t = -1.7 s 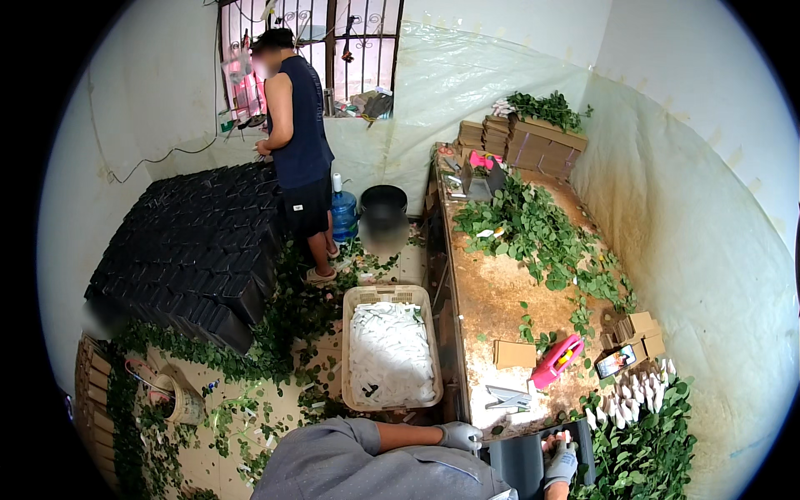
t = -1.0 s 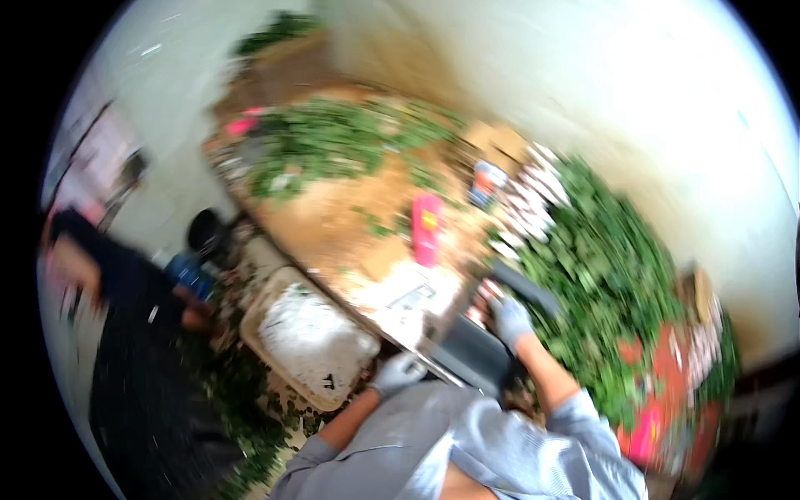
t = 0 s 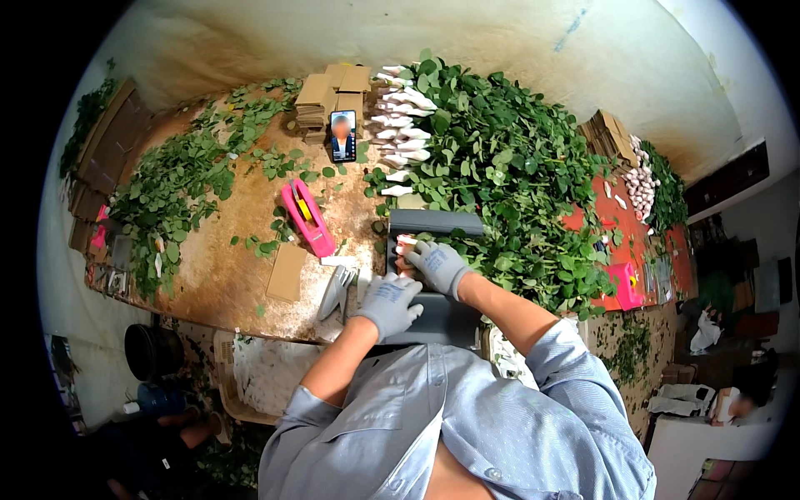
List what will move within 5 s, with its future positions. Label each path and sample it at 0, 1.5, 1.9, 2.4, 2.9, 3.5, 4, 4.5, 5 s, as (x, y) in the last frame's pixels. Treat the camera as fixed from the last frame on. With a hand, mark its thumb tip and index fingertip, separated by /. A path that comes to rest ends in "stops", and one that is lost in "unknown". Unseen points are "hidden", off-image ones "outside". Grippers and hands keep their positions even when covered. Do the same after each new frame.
dark gray corrugated wrapping sheet: (435, 297) (432, 289) (437, 288) (432, 255) stops
left hand: (419, 308)/(417, 286) (392, 334)/(365, 312) (376, 326)/(361, 296) (415, 279)/(420, 264) (404, 284)/(406, 279) (361, 290)/(358, 287) (350, 280)/(342, 264) (334, 300)/(326, 288) (300, 311)/(279, 295)
right hand: (413, 271)/(401, 250) (413, 275)/(400, 251) (448, 332)/(438, 293) (443, 223)/(439, 216) (418, 260)/(412, 244) stops

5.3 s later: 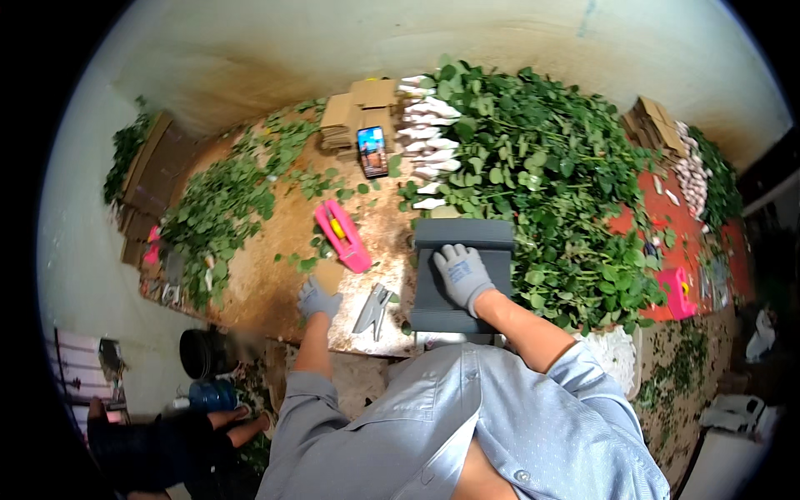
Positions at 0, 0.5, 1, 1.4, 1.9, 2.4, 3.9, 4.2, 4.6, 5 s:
small brown cardboard piece: (326, 280) (306, 269) (441, 281) (444, 279) (449, 280) (450, 281) (432, 279) (446, 278) stops
leafy rose stem with netted bud: hidden hidden hidden hidden hidden hidden (535, 214) (535, 214) (527, 219) (529, 162)
left hand: (338, 295)/(311, 276) (324, 283)/(288, 268) (438, 286)/(444, 279) (433, 288)/(430, 281) (446, 328)/(445, 304) (445, 327)/(444, 301) (435, 325)/(441, 308) stops
right hand: (448, 271)/(441, 259) (450, 274)/(442, 258) (459, 279)/(450, 258) (453, 274)/(460, 278) (463, 275)/(472, 284) (466, 277)/(478, 282) (437, 272)/(439, 261) (490, 200)/(492, 192) (503, 210)/(504, 208) (486, 184)/(483, 174)

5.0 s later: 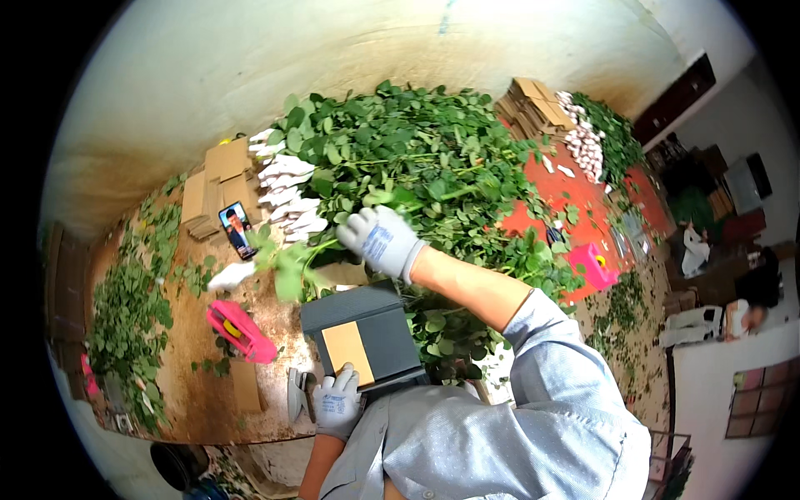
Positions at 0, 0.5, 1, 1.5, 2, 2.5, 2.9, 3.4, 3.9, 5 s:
leafy rose stem with netted bud: (394, 220) (432, 318) (421, 235) (410, 253) stops
long leafy pink rose: hidden hidden hidden (441, 223) (445, 208) (444, 181) (475, 169) (480, 175) (466, 315) (453, 345)
white foam net bud sleeve: hidden hidden hidden hidden hidden (304, 201) (306, 209) (318, 220) (341, 355) (344, 369)
right hand: (357, 246)/(351, 236) (413, 323)/(408, 311) (387, 250)/(390, 246) (453, 233)/(454, 224) (453, 227)/(458, 210) (472, 165)/(466, 155) (515, 156)/(508, 139) (565, 171)/(554, 158) (520, 306)/(517, 295) (365, 365)/(359, 355)

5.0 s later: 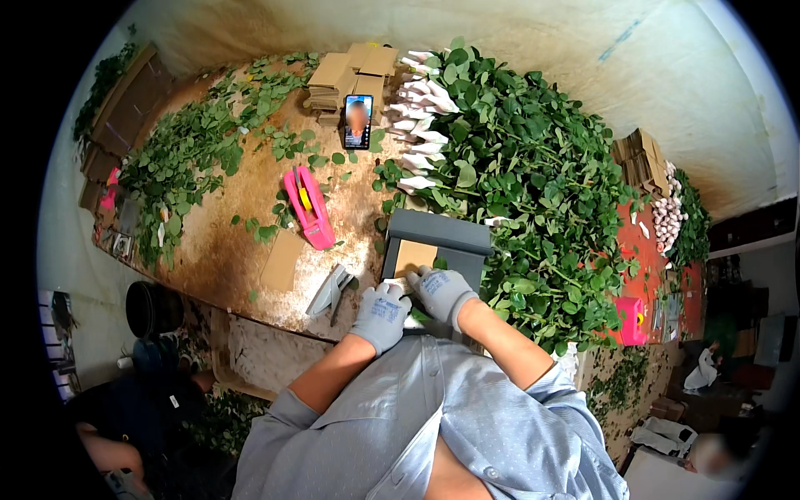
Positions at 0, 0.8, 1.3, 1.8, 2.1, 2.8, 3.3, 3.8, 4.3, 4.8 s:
white foam net bud sleeve: (395, 287) (397, 297) (396, 298) (375, 284) (301, 326) hidden hidden hidden hidden hidden
left hand: (403, 316)/(402, 311) (387, 296)/(377, 293) (384, 297)/(383, 293) (349, 281)/(347, 283) (288, 328)/(285, 325) (279, 356)/(273, 347) (402, 324)/(408, 309) (401, 320)/(407, 307) (403, 319)/(405, 309) (377, 295)/(375, 291)

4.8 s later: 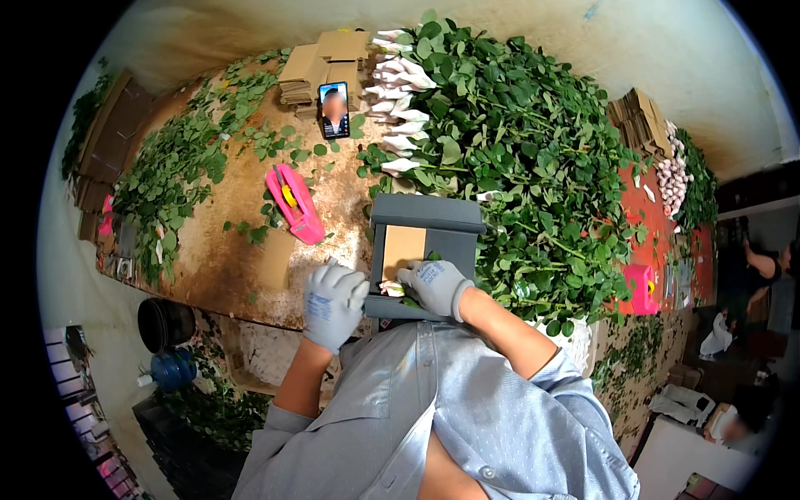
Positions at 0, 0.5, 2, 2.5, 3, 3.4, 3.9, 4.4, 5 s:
left hand: (367, 287)/(365, 282) (402, 313)/(405, 297) (401, 307)/(404, 295) stops

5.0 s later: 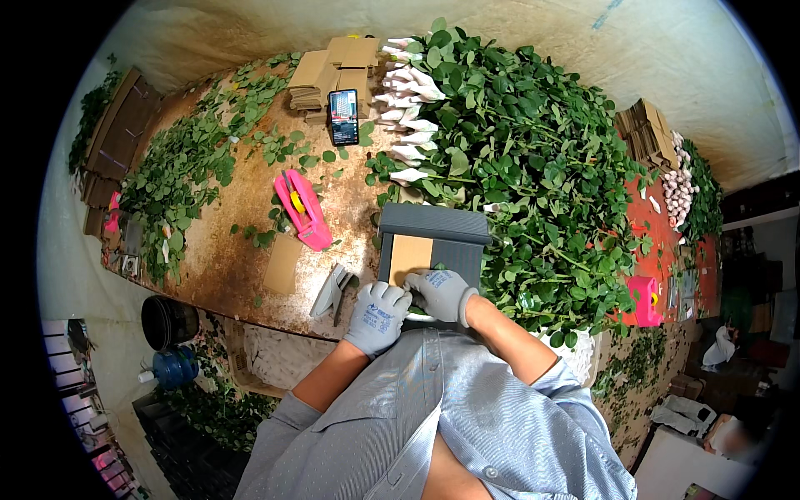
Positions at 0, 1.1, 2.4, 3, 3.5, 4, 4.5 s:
right hand: (416, 298)/(410, 290) (417, 297)/(411, 289) (410, 297)/(405, 283) (411, 295)/(407, 284) (410, 295)/(407, 284) (438, 242)/(434, 227) (491, 189)/(492, 176)

